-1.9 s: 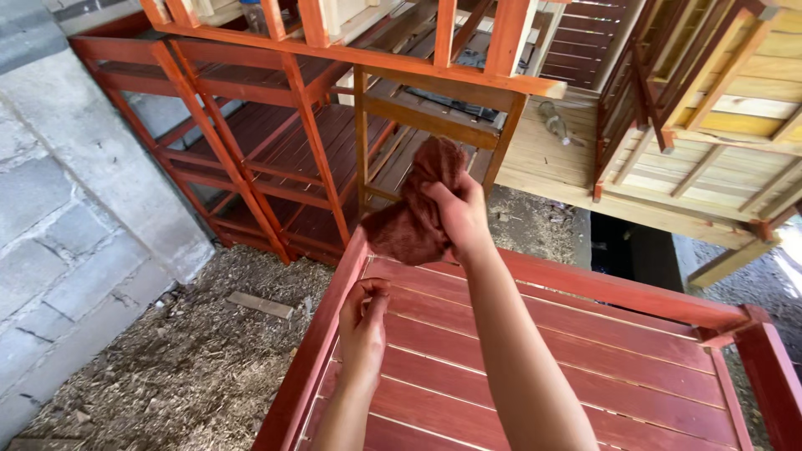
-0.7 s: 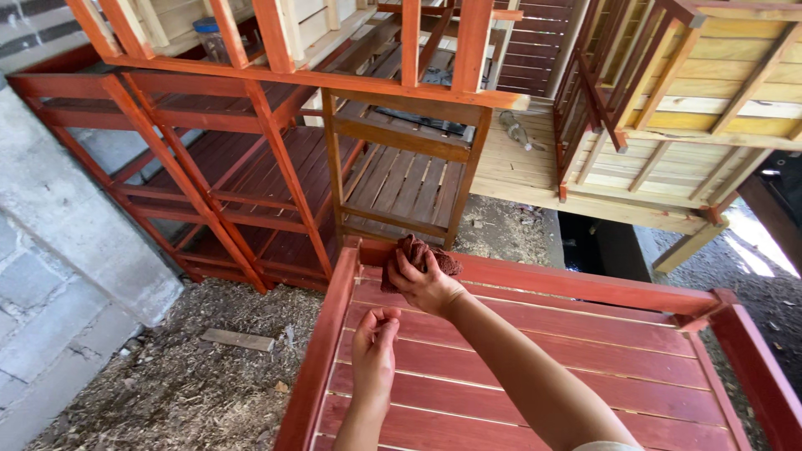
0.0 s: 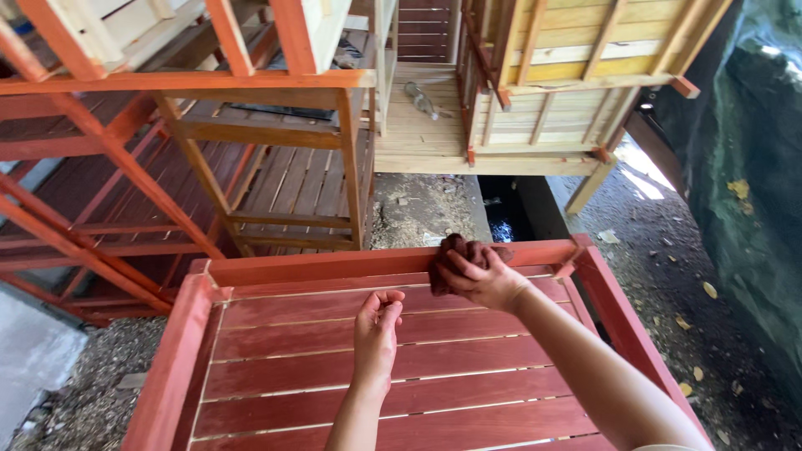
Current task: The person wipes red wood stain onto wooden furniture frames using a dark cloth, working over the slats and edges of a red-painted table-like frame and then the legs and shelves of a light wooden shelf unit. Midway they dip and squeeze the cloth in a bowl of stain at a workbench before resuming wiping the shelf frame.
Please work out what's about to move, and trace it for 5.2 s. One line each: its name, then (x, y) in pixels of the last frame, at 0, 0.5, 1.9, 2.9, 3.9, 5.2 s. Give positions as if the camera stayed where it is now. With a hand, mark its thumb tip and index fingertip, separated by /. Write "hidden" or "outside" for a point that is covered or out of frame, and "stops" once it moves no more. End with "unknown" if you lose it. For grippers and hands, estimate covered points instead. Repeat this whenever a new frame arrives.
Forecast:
dark red-brown cloth: (460, 263) (550, 267) (512, 289) (530, 283) (534, 280) (436, 294)
left hand: (400, 305)/(403, 300) (436, 316)/(441, 311) (457, 312)/(461, 308) (456, 317)/(462, 316) (437, 323)/(443, 321) (419, 307)/(424, 302)
right hand: (462, 288)/(445, 279) (533, 291)/(528, 282) (537, 268)/(535, 264) (551, 260)/(546, 257) (543, 266)/(544, 254) (443, 278)/(448, 276)

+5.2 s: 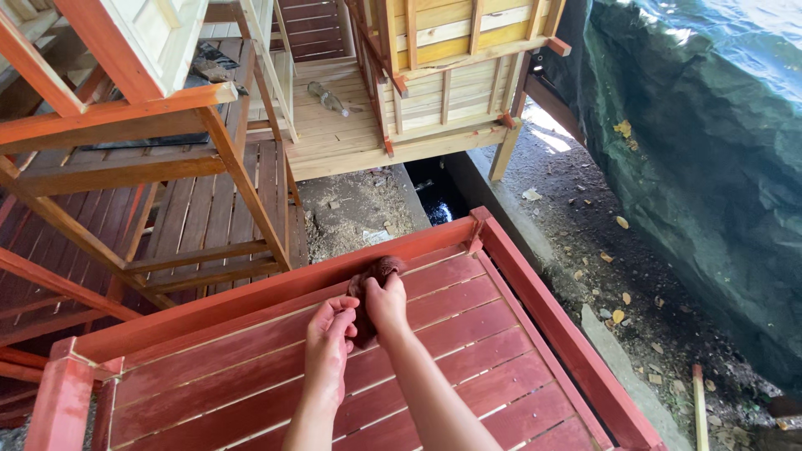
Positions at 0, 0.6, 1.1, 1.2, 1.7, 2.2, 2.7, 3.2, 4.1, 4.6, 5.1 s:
dark red-brown cloth: (372, 292) (445, 277) (451, 264) (455, 258) (455, 260) (452, 266) (450, 275) (445, 275) (547, 305) (557, 414) (480, 366)
left hand: (352, 310)/(356, 304) (382, 314)/(386, 309) (392, 305)/(396, 300) (393, 306)/(397, 302) (390, 308)/(393, 304) (386, 313)/(391, 309) (389, 316)/(394, 311) (384, 316)/(389, 312) (363, 348)/(371, 343) (375, 388)/(383, 385) (302, 428)/(311, 419)
right hand: (375, 275)/(380, 272) (463, 243)/(460, 238) (467, 232)/(461, 228) (470, 231)/(464, 230) (469, 240)/(467, 236) (466, 250)/(465, 239) (473, 251)/(471, 249) (444, 249)/(453, 238) (515, 327)/(518, 309) outside/(565, 416) (455, 377)/(472, 326)

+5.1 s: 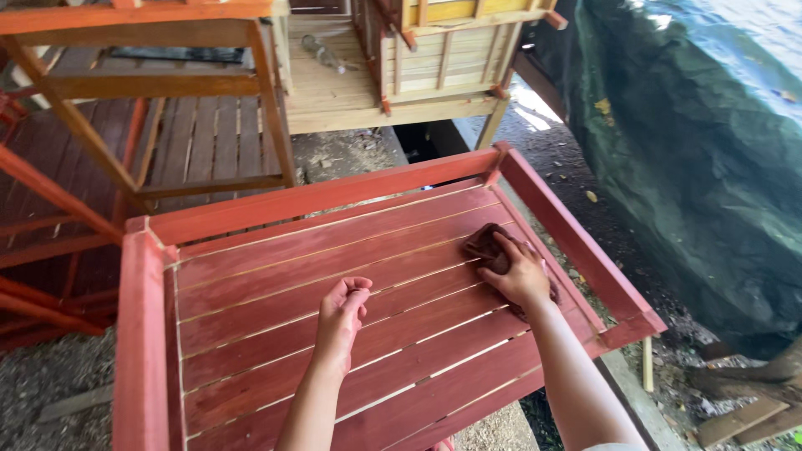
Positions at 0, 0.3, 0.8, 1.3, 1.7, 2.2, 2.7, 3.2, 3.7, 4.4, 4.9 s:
dark red-brown cloth: (501, 262) (438, 281) (236, 357) (414, 304) (547, 284) (541, 278) (384, 348) (247, 438) (471, 319) (537, 281) (486, 275)
left hand: (365, 290)/(370, 286) (304, 295)/(306, 289) (210, 357)/(211, 345) (368, 318)/(368, 312) (463, 320)/(458, 312) (437, 340)/(413, 317) (297, 427)/(251, 387) outside/(199, 449) (417, 384)/(395, 338) (461, 341)/(439, 305) (336, 348)/(310, 316)
right hand: (479, 271)/(496, 230) (419, 293)/(432, 253) (185, 381)/(190, 354) (393, 333)/(391, 296) (527, 289)/(536, 260) (517, 310)/(527, 263) (364, 395)/(370, 337) outside/(171, 433) (465, 356)/(459, 320) (518, 300)/(526, 270) (455, 279)/(471, 245)

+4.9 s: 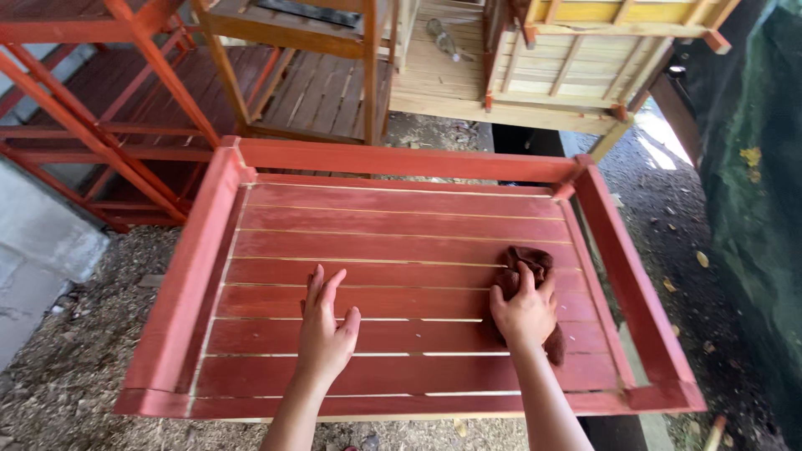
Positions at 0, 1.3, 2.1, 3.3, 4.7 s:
dark red-brown cloth: (526, 294) (517, 250) (275, 211) (272, 217) (542, 229)
left hand: (355, 306)/(342, 270) (305, 249)/(282, 225) (280, 248)/(261, 228) (264, 249)/(256, 231) (360, 247)/(355, 233)
right hand: (493, 288)/(521, 260) (495, 252)/(508, 227) (263, 241)/(259, 205) (241, 230)/(246, 205) (524, 229)/(535, 204)

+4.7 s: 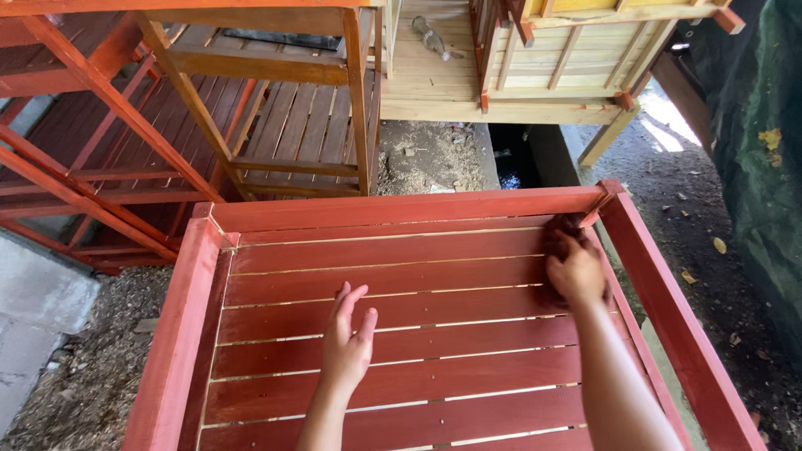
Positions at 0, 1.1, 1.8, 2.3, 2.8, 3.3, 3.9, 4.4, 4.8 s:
dark red-brown cloth: (570, 257) (284, 268) (283, 279) (302, 274) (282, 292) (274, 330) (277, 349) (288, 355) (315, 382)
left hand: (373, 310)/(364, 290) (258, 371)/(251, 345) (261, 357)/(257, 332) (243, 354)/(236, 328) (239, 355)/(232, 328) (184, 375)/(182, 342) (150, 390)/(151, 361) (131, 403)/(132, 372) (128, 394)/(132, 362)
right hand: (550, 258)/(559, 228) (265, 265)/(261, 238) (258, 290)/(243, 251) (280, 280)/(285, 265) (269, 317)/(263, 282) (230, 360)/(235, 318) (235, 383)/(228, 343) (265, 384)/(263, 349) (303, 414)/(278, 374)

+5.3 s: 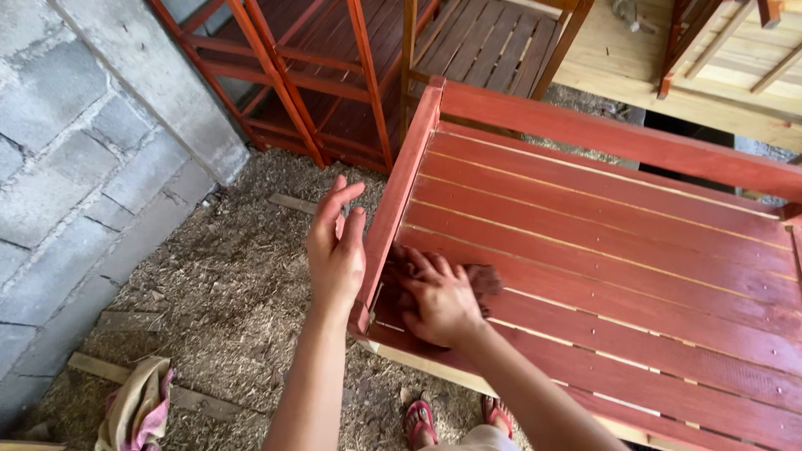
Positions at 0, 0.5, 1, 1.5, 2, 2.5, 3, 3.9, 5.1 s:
dark red-brown cloth: (432, 291) (423, 318) (469, 333) (458, 331) (694, 402) (782, 416) (743, 383) (716, 358) (740, 276)
left hand: (358, 210)/(363, 189) (347, 227)/(352, 206) (350, 228)/(353, 205) (498, 275)/(499, 249) (622, 351)/(622, 325) (650, 400)/(653, 370) (668, 388)/(666, 359) (678, 361)/(673, 342) (661, 265)/(658, 253)
right hand: (410, 319)/(398, 281) (394, 342)/(377, 311) (458, 353)/(431, 315) (424, 362)/(427, 302) (675, 420)/(677, 367) (747, 425)/(782, 390) (737, 403)/(753, 359) (751, 387)/(749, 346) (733, 293)/(756, 270)

